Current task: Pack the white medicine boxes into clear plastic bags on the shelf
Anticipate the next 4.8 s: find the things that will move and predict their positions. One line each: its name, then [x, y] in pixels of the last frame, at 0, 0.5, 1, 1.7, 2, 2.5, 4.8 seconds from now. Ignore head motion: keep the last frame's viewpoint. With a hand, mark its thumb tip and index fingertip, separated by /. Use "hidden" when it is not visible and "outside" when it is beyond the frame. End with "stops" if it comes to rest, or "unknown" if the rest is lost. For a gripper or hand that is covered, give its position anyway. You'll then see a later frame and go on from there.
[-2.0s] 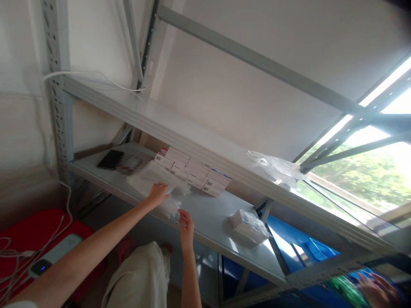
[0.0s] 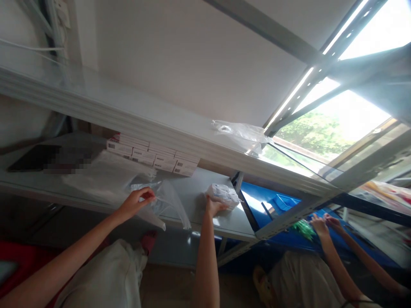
bagged pack of medicine boxes: [223, 196] [223, 183] stops
clear plastic bag: [163, 202] [164, 200] [165, 199] [154, 199] [169, 213] [166, 201] hidden
left hand: [155, 197]/[153, 200] [153, 196]/[151, 199] [156, 194]/[155, 198] [149, 189]/[151, 189] [165, 217]/[167, 224] [150, 197]/[140, 204] unknown
right hand: [208, 195]/[225, 202] [212, 184]/[221, 188] [211, 179]/[224, 184] [184, 201]/[168, 192] [180, 201]/[165, 194] [194, 198]/[183, 189] unknown

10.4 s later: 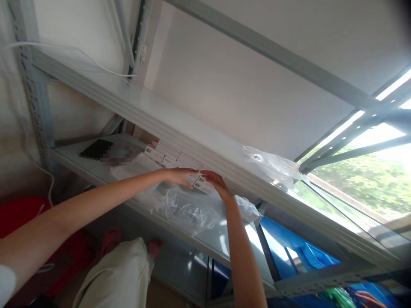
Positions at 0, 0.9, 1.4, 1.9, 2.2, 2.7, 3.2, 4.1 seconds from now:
stack of white and blue medicine boxes: hidden hidden hidden [203, 182] [196, 207] [198, 202] [204, 197] [200, 200]

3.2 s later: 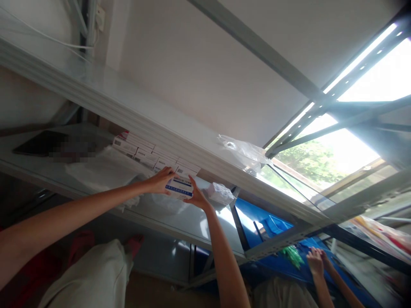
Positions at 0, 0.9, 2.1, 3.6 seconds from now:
clear plastic bag: [170, 205] [170, 205] [171, 204] [184, 202]
stack of white and blue medicine boxes: [179, 187] [176, 190] [178, 200] [180, 202]
left hand: [167, 192]/[177, 178] [166, 194]/[176, 182] [162, 191]/[160, 188] [171, 183]/[170, 184]
right hand: [182, 201]/[188, 174] [183, 206]/[189, 185] [182, 212]/[184, 193] [207, 205]/[203, 207]

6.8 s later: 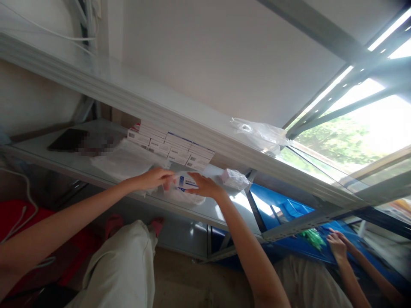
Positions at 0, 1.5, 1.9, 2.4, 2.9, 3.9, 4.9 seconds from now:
clear plastic bag: [182, 192] [190, 186] [191, 189] [191, 190] [187, 194] stops
left hand: [174, 180]/[171, 186] [194, 170]/[193, 166] [202, 176]/[199, 181] [202, 175]/[201, 178] [204, 176]/[205, 179] [191, 182]/[191, 183] [171, 177]/[177, 182]
right hand: [187, 192]/[187, 174] [214, 173]/[213, 170] [203, 176]/[209, 166] [208, 175]/[200, 176] unknown

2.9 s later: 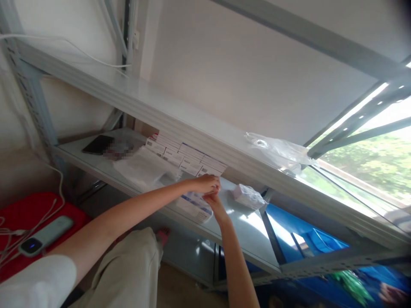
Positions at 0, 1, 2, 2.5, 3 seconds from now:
left hand: [215, 189]/[215, 192] [201, 194]/[201, 195] [182, 187]/[187, 192] [182, 191]/[185, 192] [183, 206]/[190, 188]

